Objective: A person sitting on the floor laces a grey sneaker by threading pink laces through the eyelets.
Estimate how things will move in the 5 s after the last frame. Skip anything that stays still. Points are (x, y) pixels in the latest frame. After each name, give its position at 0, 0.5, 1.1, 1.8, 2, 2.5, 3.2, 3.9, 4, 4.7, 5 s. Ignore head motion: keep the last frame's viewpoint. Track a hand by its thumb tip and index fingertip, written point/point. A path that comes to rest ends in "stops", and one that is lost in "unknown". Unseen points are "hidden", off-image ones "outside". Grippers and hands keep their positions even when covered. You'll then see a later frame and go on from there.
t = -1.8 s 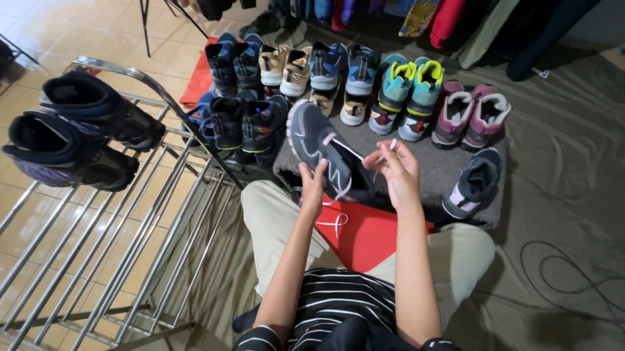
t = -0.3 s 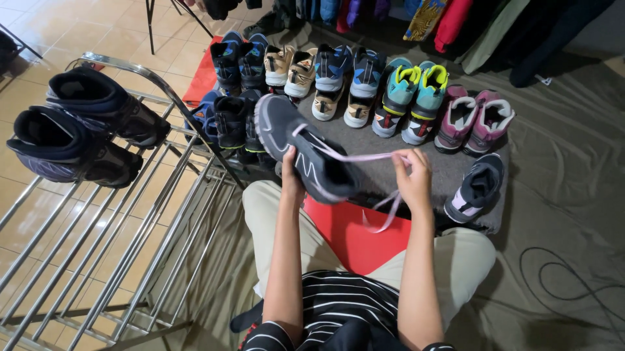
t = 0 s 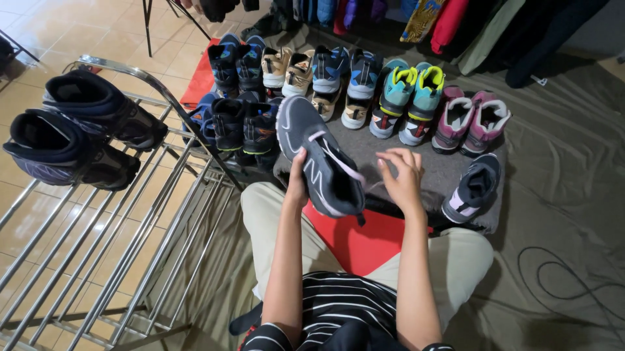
grey sneaker with pink accents: (319, 156) (338, 173) (348, 175) (342, 176) stops
pink shoelace: (344, 165) (355, 161) (370, 165) (368, 165) (368, 165) (370, 159) (365, 164) (358, 165) (358, 167) (356, 161) (361, 167)
left hand: (299, 147)/(313, 153) (341, 162)/(333, 159) (344, 165)/(341, 163) (352, 167)/(339, 165) (348, 168)/(341, 167) (355, 170)/(338, 165) (345, 168)/(334, 168) (347, 168)/(335, 166) (348, 169)/(336, 167) (344, 167)/(333, 166) (350, 172)/(336, 165)
right hand: (378, 162)/(376, 156) (356, 165)/(350, 160) (385, 156)/(385, 164) (360, 168)/(361, 161) (360, 165)/(361, 163) (382, 157)/(389, 138) (374, 161)/(374, 156) (356, 168)/(356, 162) (358, 167)/(358, 164) (371, 164)/(371, 144) (354, 171)/(355, 161)

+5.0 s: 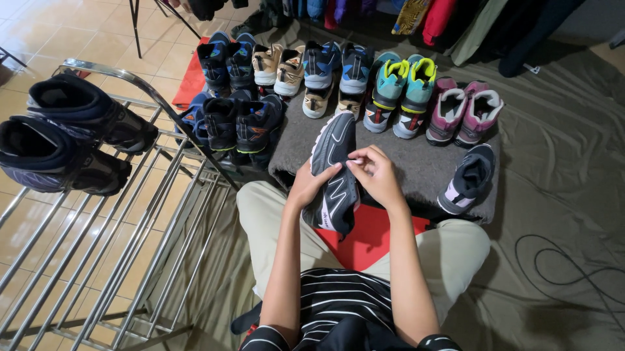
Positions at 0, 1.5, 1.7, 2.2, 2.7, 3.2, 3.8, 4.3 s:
grey sneaker with pink accents: (334, 173) (356, 167) (363, 169) (364, 167) (357, 166) (343, 162) (323, 165) (318, 171)
pink shoelace: (355, 162) (391, 156) (381, 162) (405, 158) (382, 158) (368, 151) (359, 164) (340, 181)
left hand: (344, 166)/(331, 161) (367, 161)/(347, 157) (376, 163)/(355, 159) (377, 159)/(355, 157) (371, 160)/(349, 155) (352, 153)/(335, 149) (336, 158)/(317, 152) (307, 156)/(312, 163)
right hand: (349, 165)/(349, 156) (402, 152)/(397, 150) (382, 165)/(382, 158) (421, 154)/(418, 158) (372, 160)/(373, 156) (378, 155)/(377, 149) (347, 162)/(348, 159) (349, 158)/(348, 146)

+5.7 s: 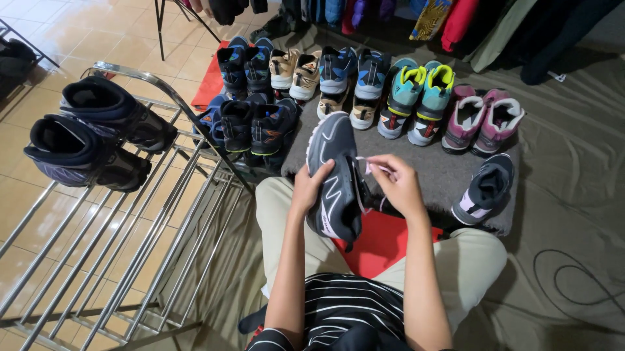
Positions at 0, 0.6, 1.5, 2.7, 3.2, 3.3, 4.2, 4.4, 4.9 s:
grey sneaker with pink accents: (334, 177) (348, 180) (344, 181) (341, 179) (329, 176) (331, 177) (345, 178) (341, 175) (348, 177)
pink shoelace: (369, 169) (372, 176) (364, 182) (362, 175) (396, 172) (397, 160) (378, 174) (388, 173) (368, 175)
left hand: (337, 163)/(330, 169) (345, 167)/(341, 172) (345, 168)/(337, 173) (339, 167)/(334, 174) (319, 162)/(321, 168) (323, 164)/(324, 169) (339, 169)/(338, 174) (333, 166)/(332, 172) (346, 169)/(338, 171)
right hand: (368, 168)/(366, 160) (374, 163)/(375, 167) (368, 169)/(366, 164) (363, 168)/(365, 173) (421, 156)/(421, 160) (420, 157)/(421, 161) (384, 161)/(385, 168) (409, 155)/(410, 161) (367, 167)/(369, 166)

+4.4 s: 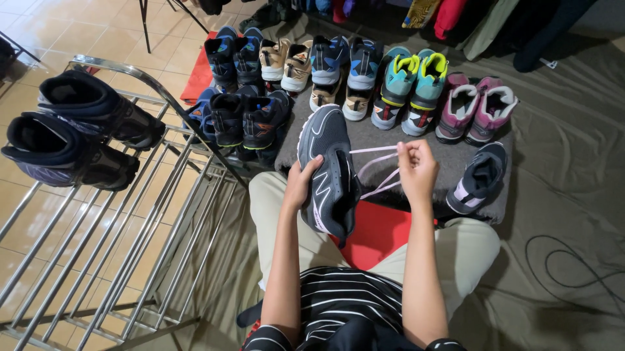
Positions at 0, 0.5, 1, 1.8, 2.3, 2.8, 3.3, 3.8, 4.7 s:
grey sneaker with pink accents: (328, 170) (335, 172) (327, 169) (342, 166) (359, 149) stops
pink shoelace: (381, 164) (360, 166) (396, 166) (396, 179) (387, 173) (373, 148) (370, 163) (383, 173) (359, 160)
left hand: (325, 158)/(323, 164) (338, 161)/(330, 164) (323, 159)/(320, 164) (328, 156)/(318, 165) (346, 150)/(353, 154) (367, 130)/(373, 132) (353, 123)/(361, 127) (371, 174)/(381, 177) (335, 135)/(340, 129)
right hand: (402, 145)/(403, 151) (359, 158)/(362, 158) (425, 143)/(419, 144) (401, 161)/(400, 162) (391, 155)/(386, 155) (378, 154)/(375, 153) (384, 167)/(385, 172) (393, 172)/(393, 169) (369, 171)/(364, 173)

